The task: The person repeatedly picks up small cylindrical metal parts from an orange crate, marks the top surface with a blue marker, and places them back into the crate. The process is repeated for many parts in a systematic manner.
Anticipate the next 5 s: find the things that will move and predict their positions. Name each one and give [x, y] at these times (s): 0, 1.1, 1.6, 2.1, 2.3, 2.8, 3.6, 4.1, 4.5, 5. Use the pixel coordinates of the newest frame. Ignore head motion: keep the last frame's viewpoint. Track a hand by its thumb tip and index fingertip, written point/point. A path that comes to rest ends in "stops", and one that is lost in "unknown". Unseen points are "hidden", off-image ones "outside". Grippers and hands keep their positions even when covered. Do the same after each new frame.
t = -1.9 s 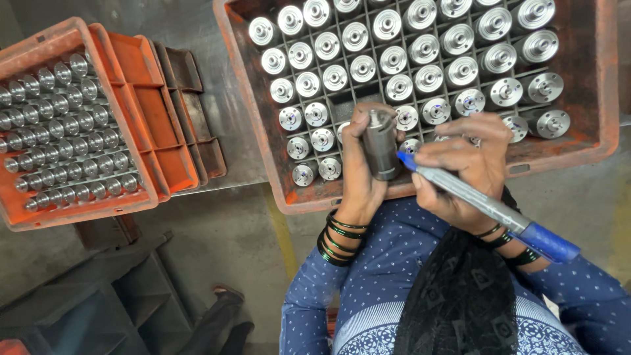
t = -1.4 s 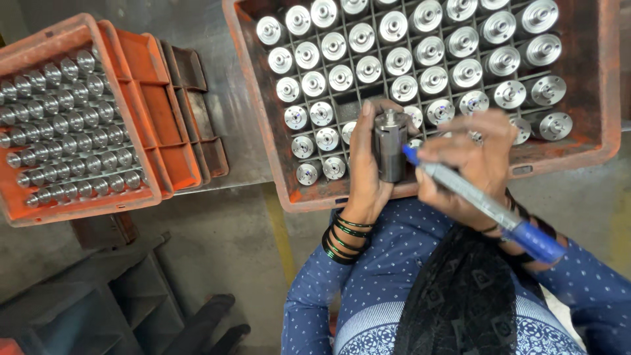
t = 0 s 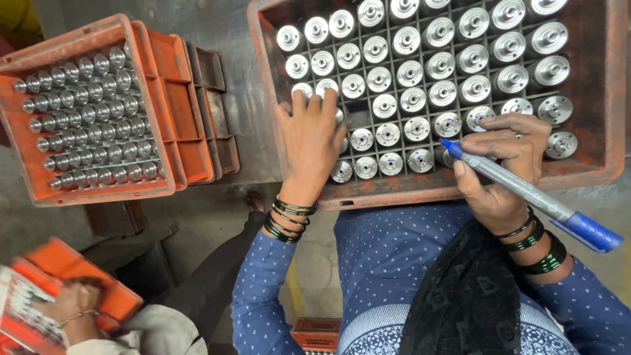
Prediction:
blue marker pen: [530, 194] [522, 212] [477, 236] [491, 220] [480, 231] [526, 208] [533, 195] [529, 192] [480, 221] [474, 214]
cylindrical metal part: [335, 115] [401, 155] [403, 156] [399, 156] [398, 153] [346, 114] [359, 111] stops
cylindrical metal part: [309, 122] [309, 122] [309, 122] [309, 122] [309, 122] [310, 120] [313, 118] [352, 150] [383, 153] [387, 155]
left hand: [346, 122]/[335, 92] [374, 117]/[410, 120] [386, 122]/[403, 123] [374, 120]/[400, 124] [380, 118]/[396, 121] [349, 125]/[328, 106] [314, 125]/[309, 96] [321, 121]/[360, 110] [367, 122]/[386, 122] [365, 119]/[391, 122]
right hand: [455, 157]/[475, 146] [445, 174]/[465, 165] [415, 191]/[428, 178] [424, 182]/[439, 172] [417, 189]/[433, 177] [454, 164]/[472, 157] [461, 158]/[479, 148] [458, 156]/[479, 147] [416, 182]/[427, 174] [407, 179]/[418, 168]

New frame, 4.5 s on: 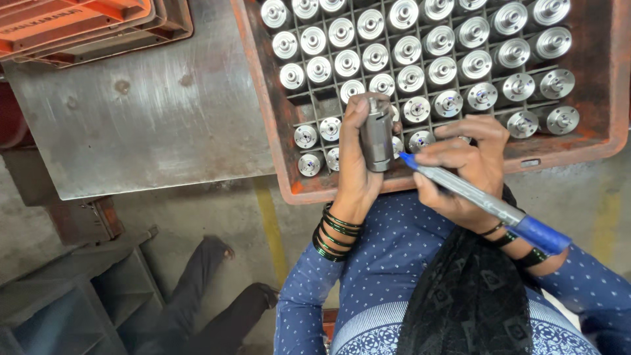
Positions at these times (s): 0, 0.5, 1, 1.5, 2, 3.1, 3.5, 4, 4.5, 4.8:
blue marker pen: [485, 201] [479, 194] [462, 211] [553, 137] [551, 134] [548, 129] [555, 134] [534, 173] [498, 219] [486, 219]
cylindrical metal part: [378, 137] [382, 139] [379, 138] [385, 122] [334, 88] [324, 99] stops
cylindrical metal part: [306, 136] [306, 136] [306, 136] [306, 136] hidden [297, 170] [381, 141] [394, 144] stops
left hand: [360, 104]/[380, 103] [358, 101]/[385, 103] [351, 101]/[383, 104] [359, 96]/[380, 85] [353, 102]/[323, 69] [273, 151]/[270, 113] [358, 103]/[386, 110] [384, 106]/[399, 111] [377, 104]/[400, 108] [383, 102]/[399, 110]
right hand: [415, 165]/[428, 156] [407, 162]/[419, 150] [401, 167]/[409, 156] [478, 118]/[503, 103] [480, 118]/[505, 107] [485, 121]/[507, 108] [489, 121]/[513, 108] [455, 154]/[477, 136] [416, 175]/[433, 161] [418, 174]/[430, 165]

